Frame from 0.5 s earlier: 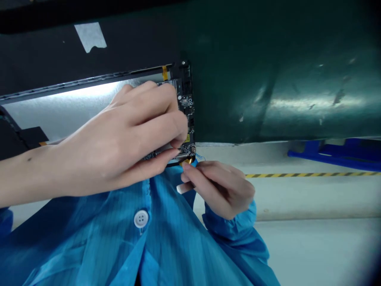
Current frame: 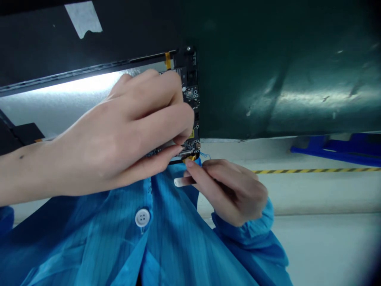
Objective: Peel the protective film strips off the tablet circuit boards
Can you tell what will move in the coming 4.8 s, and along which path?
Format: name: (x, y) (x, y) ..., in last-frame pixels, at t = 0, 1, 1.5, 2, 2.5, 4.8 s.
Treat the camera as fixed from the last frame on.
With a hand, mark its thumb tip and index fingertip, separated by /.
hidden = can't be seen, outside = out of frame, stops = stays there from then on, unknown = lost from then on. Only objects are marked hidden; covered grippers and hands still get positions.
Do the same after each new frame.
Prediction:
metal tweezers: (182, 182) (186, 171) (186, 170) (183, 167) (209, 161) (215, 143)
left hand: (184, 136)/(178, 144) (170, 135)/(172, 139) (181, 135)/(171, 142) (171, 129)/(171, 140) (168, 131)/(171, 144) unknown
right hand: (193, 170)/(179, 168) (188, 168)/(183, 161) (189, 169)/(185, 162) (191, 168)/(182, 163) (192, 154)/(195, 154) (191, 158)/(203, 133)

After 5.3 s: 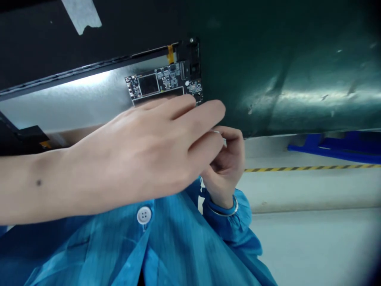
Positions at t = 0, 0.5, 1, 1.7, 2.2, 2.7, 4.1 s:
tablet assembly with circuit board: (104, 113) (116, 107) (121, 102) (126, 99) stops
left hand: (204, 131)/(185, 158) (201, 121)/(182, 138) (181, 124)/(190, 127) (196, 142)/(182, 127) (127, 153)/(165, 135) unknown
right hand: (182, 163)/(209, 141) (184, 158)/(210, 138) (187, 150)/(206, 138) (184, 149)/(209, 140) (186, 147)/(207, 137) (188, 151)/(207, 136) (185, 154)/(206, 137)

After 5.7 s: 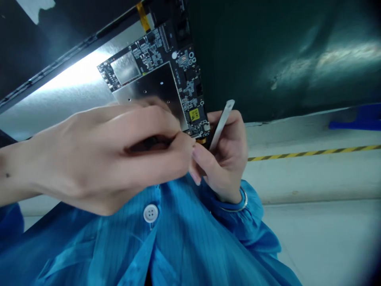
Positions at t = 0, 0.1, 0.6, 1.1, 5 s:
left hand: (160, 152)/(180, 155) (154, 166)/(189, 159) (138, 161)/(192, 169) (134, 161)/(167, 154) (218, 123)/(179, 143)
right hand: (187, 151)/(209, 129) (186, 154)/(208, 128) (191, 150)/(207, 128) (185, 146)/(208, 127) (195, 146)/(207, 131)

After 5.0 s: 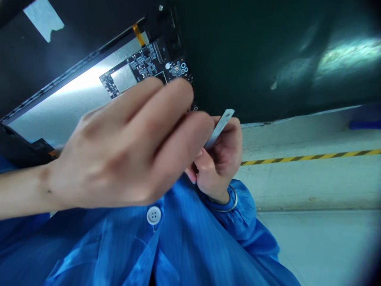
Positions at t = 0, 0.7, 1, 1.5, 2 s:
tablet assembly with circuit board: (104, 103) (104, 105) (104, 104) (101, 104) (96, 103)
left hand: (210, 124)/(177, 144) (192, 149)/(185, 144) (187, 146)/(187, 141) (188, 134)/(179, 151) unknown
right hand: (192, 147)/(203, 132) (189, 147)/(202, 130) (186, 150)/(203, 129) (179, 151)/(202, 132) (181, 147)/(202, 129)

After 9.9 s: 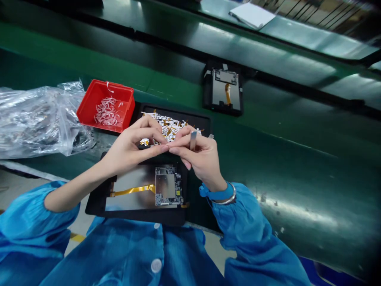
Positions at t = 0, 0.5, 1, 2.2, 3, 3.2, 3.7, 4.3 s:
metal tweezers: (193, 143) (177, 161) (179, 160) (191, 145) (192, 144) (193, 144) (195, 144) (200, 150)
thin flex strip with orange tab: (168, 145) (166, 160) (159, 160) (171, 161) (169, 163) stops
left hand: (168, 148)/(167, 150) (110, 112)/(103, 118) (149, 155)/(154, 153) (163, 171)/(173, 168) (160, 176)/(172, 170) stops
right hand: (168, 148)/(169, 145) (176, 158)/(169, 160) (176, 161)/(167, 162) (180, 149)/(186, 146) (182, 148)/(188, 148) (182, 148)/(188, 148) (181, 152)/(188, 150) (184, 155)/(191, 152)

